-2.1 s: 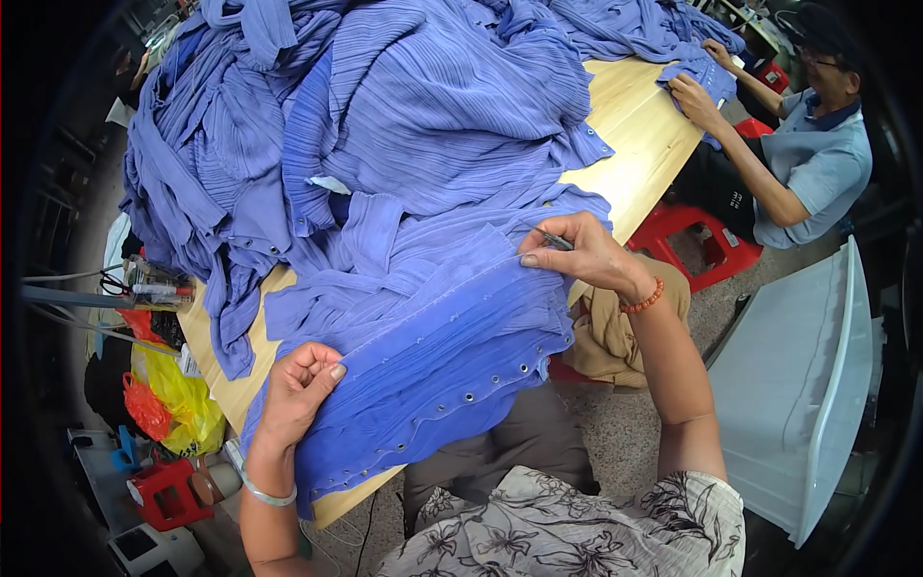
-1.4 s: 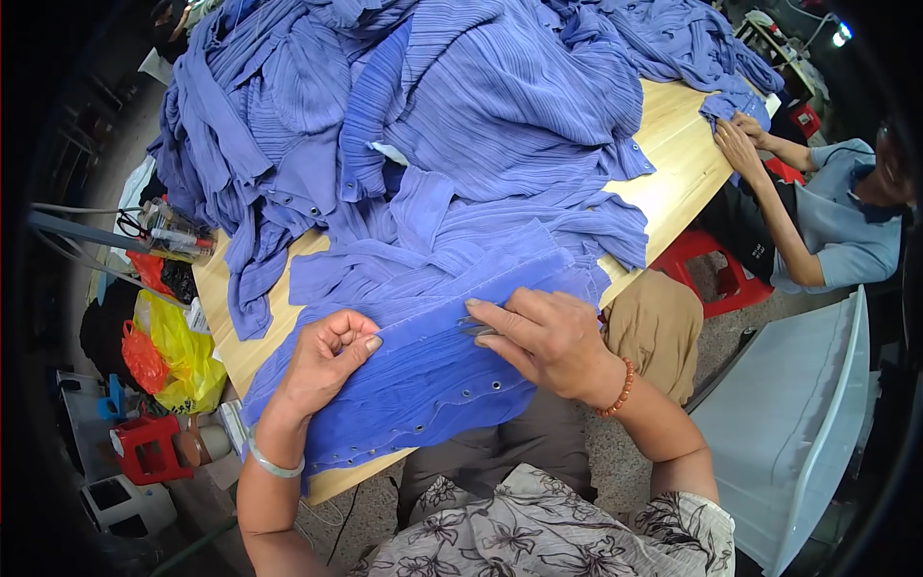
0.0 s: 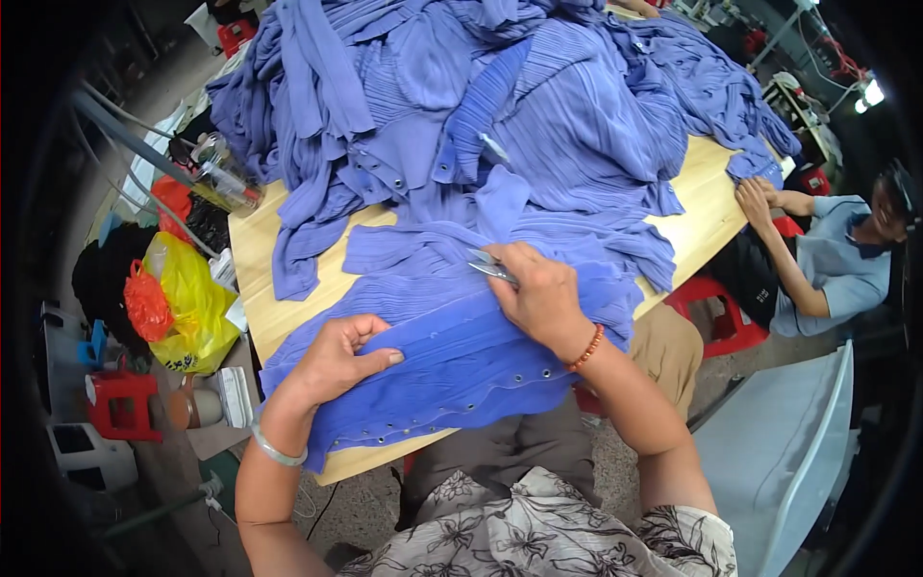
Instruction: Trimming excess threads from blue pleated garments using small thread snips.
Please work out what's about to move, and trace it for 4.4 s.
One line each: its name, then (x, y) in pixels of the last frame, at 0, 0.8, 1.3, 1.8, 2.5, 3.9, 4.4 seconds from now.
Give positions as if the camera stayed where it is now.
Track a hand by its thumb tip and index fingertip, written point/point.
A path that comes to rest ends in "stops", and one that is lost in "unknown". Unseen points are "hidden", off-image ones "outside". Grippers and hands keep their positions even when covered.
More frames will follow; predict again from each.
small metal thread snips: (492, 267) (495, 270) (496, 270) (488, 328) (509, 303) (396, 375) (422, 368)
blue pleated garment with hooks: (447, 346) (469, 341) (471, 343) (469, 340) (442, 348) (429, 338) (417, 342)
left hand: (399, 358)/(397, 349) (431, 337)/(430, 320) (461, 325)/(459, 325) (459, 316)/(459, 324) (361, 344)/(369, 352) (366, 355)/(370, 369) (363, 354)/(370, 368)
right hand: (489, 274)/(488, 253) (493, 276)/(489, 254) (489, 276)/(489, 246) (487, 346)/(485, 308) (497, 312)/(502, 277) (401, 376)/(386, 362) (418, 396)/(408, 351)

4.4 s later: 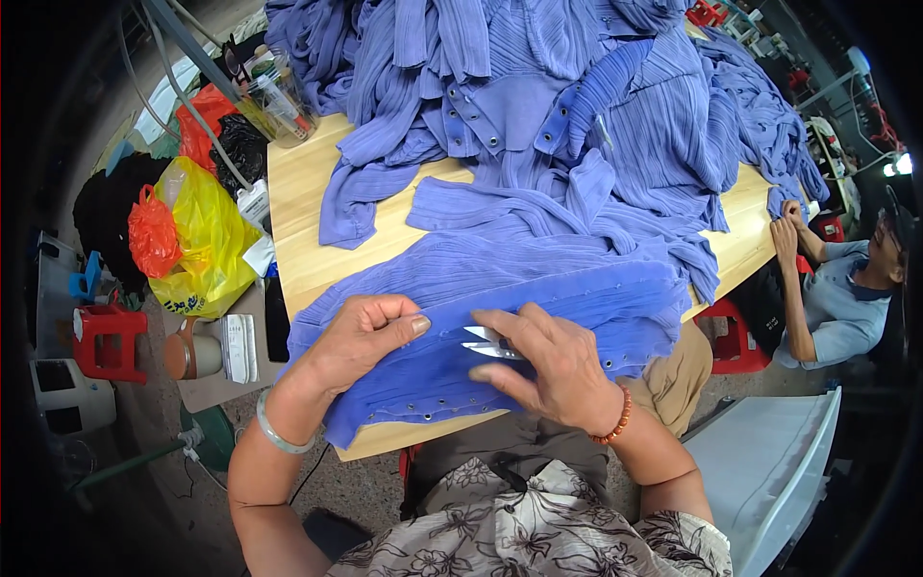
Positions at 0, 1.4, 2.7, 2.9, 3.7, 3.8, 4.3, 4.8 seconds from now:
small metal thread snips: (495, 343) (480, 282) (469, 267) (470, 268) (468, 269) (461, 272) (462, 275) (470, 263)
blue pleated garment with hooks: (490, 314) (535, 295) (529, 269) (530, 272) (534, 266) (531, 268) (528, 274) (536, 267)
left hand: (425, 320)/(428, 337) (414, 320)/(407, 321) (405, 276)/(393, 278) (406, 279)/(395, 280) (404, 276)/(394, 276) (398, 277)/(388, 281) (397, 282)/(387, 282) (417, 270)/(407, 268)
right hand: (484, 373)/(483, 323) (466, 296)/(463, 258) (453, 279)/(460, 241) (455, 279)/(462, 242) (456, 281)/(460, 244) (450, 286)/(453, 250) (450, 288)/(454, 252) (460, 275)/(466, 241)

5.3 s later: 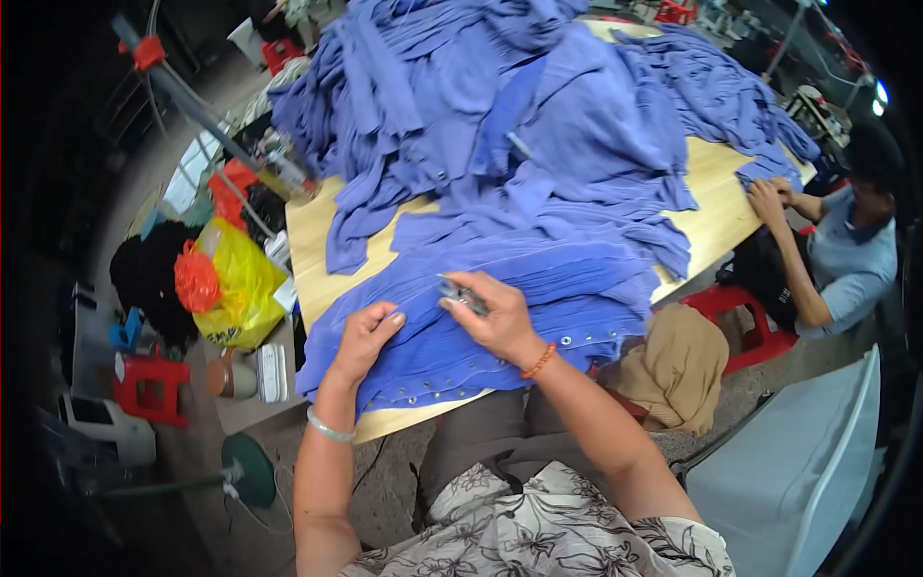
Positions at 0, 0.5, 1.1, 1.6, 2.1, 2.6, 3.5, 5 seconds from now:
small metal thread snips: (463, 296) (453, 322) (426, 328) (435, 327) (436, 317) (441, 318) (446, 313) (351, 387)
blue pleated garment with hooks: (476, 317) (450, 323) (454, 317) (453, 317) (448, 322) (447, 334) (430, 336) (426, 329)
left hand: (400, 317)/(405, 319) (407, 326)/(412, 330) (408, 323)/(413, 329) (409, 319)/(415, 328) (404, 328)/(411, 334) (367, 373)/(371, 365) (317, 391)/(323, 380) (331, 392)/(339, 384)
right hand: (447, 305)/(448, 278) (450, 335)/(440, 303) (434, 344)/(421, 311) (441, 340)/(430, 311) (423, 331)/(425, 296) (427, 331)/(431, 306) (432, 326)/(435, 301) (361, 398)/(341, 372)

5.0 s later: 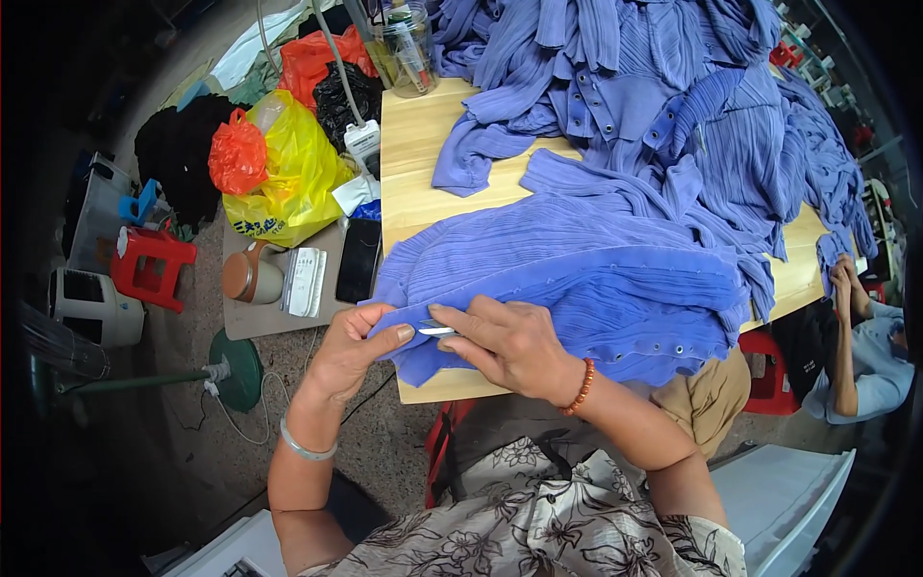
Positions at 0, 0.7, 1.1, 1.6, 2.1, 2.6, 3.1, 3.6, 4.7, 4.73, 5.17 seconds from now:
small metal thread snips: (443, 332) (425, 333) (519, 328) (719, 275) (713, 348) (729, 354) (733, 336) hidden (777, 310) (785, 310) (770, 275)
blue pleated garment with hooks: (555, 288) (555, 285) (557, 276) (558, 281) (565, 283) (576, 283) (604, 262) (579, 249) (579, 260) (581, 273) (581, 273)
left hand: (409, 330)/(420, 321) (378, 328)/(385, 319) (363, 321)/(365, 309) (328, 281)/(328, 274) (333, 337)/(345, 327) (361, 320)/(375, 306) (605, 335)/(635, 309) (602, 326)/(626, 291) (621, 344)/(649, 308) (628, 341)/(656, 305) (660, 0)/outside
right hand: (450, 348)/(437, 311) (432, 348)/(432, 311) (529, 337)/(539, 314) (710, 284)/(715, 258) (719, 353)/(725, 338) (737, 362)/(732, 338) (737, 333)/(729, 324) (701, 297)/(700, 281) (784, 296)/(766, 274) (792, 297)/(775, 273) (776, 258)/(777, 243)

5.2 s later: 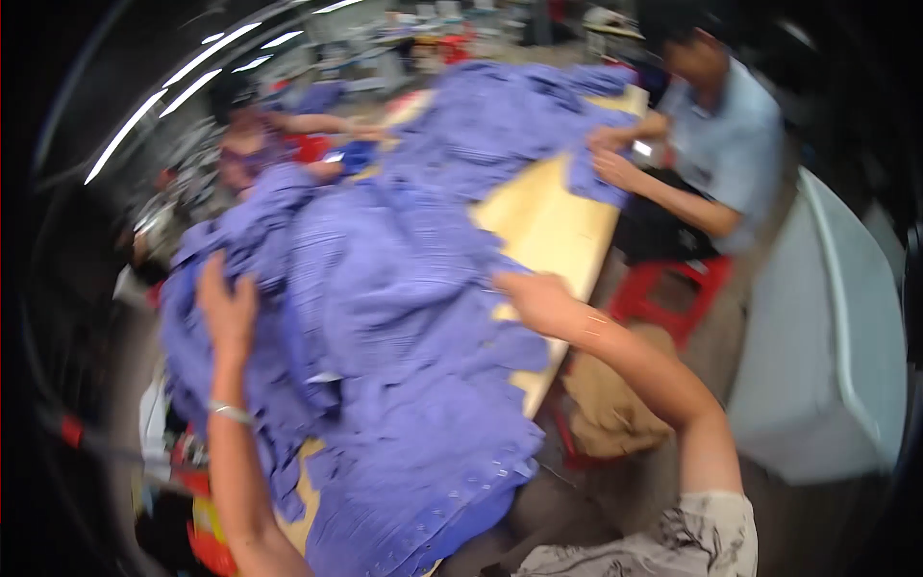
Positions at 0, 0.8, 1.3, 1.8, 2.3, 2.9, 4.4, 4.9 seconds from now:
small metal thread snips: (520, 301) (476, 282) (477, 279) (501, 268) (500, 266) (500, 272) outside hidden
blue pleated garment with hooks: (397, 281) (378, 278) (405, 267) (411, 259) (413, 248) (412, 252) (453, 125) (806, 277)
crumpled blue pleated garment: (257, 224) (257, 258) (319, 307) (302, 316) (302, 316) (307, 301) (272, 264) (272, 264)
left hand: (231, 284)/(207, 261) (245, 324)/(242, 308) (378, 460)/(378, 446) (752, 521)/(707, 520) (709, 451)/(670, 463) (324, 309)/(270, 296) (493, 291)/(459, 258) (557, 269)/(563, 243)
right hand: (500, 294)/(488, 281) (483, 289)/(475, 279) (487, 282)/(474, 272) (505, 281)/(495, 269) (508, 276)/(499, 265) (507, 278)/(498, 266) outside unknown

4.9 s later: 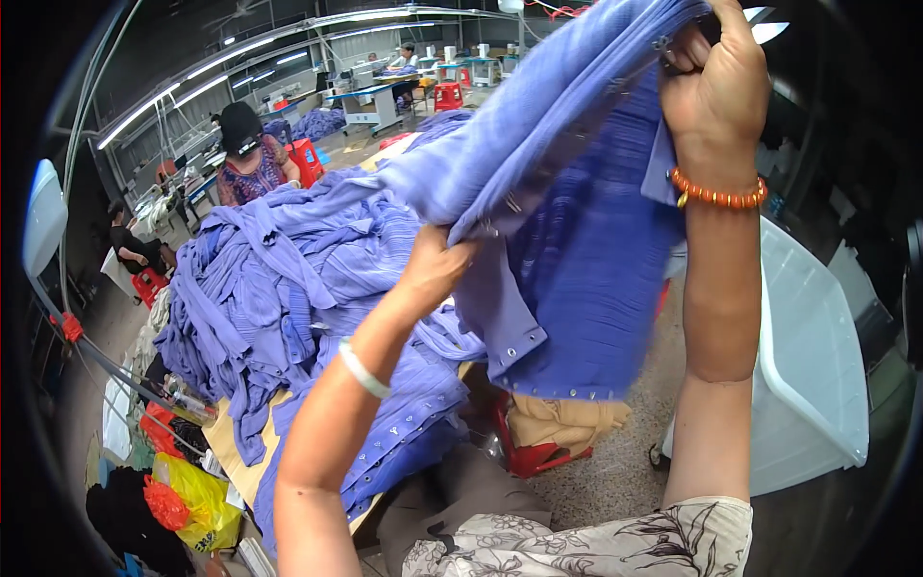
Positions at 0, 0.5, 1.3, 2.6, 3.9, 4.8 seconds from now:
small metal thread snips: (761, 27) (653, 54) (438, 302) (422, 342) hidden (439, 376)
blue pleated garment with hooks: (570, 202) (436, 239) (374, 369) (348, 390) (284, 253) (334, 440)
left hand: (468, 238)/(476, 226) (225, 184)/(261, 175) (324, 416)/(307, 393) (297, 460)/(285, 430) (94, 260)/(101, 237) (268, 565)/(262, 552)
right hand: outside (607, 28)/(606, 28) (418, 310)/(431, 309) (419, 350)/(416, 339) (474, 122)/(463, 101) (435, 396)/(407, 377)

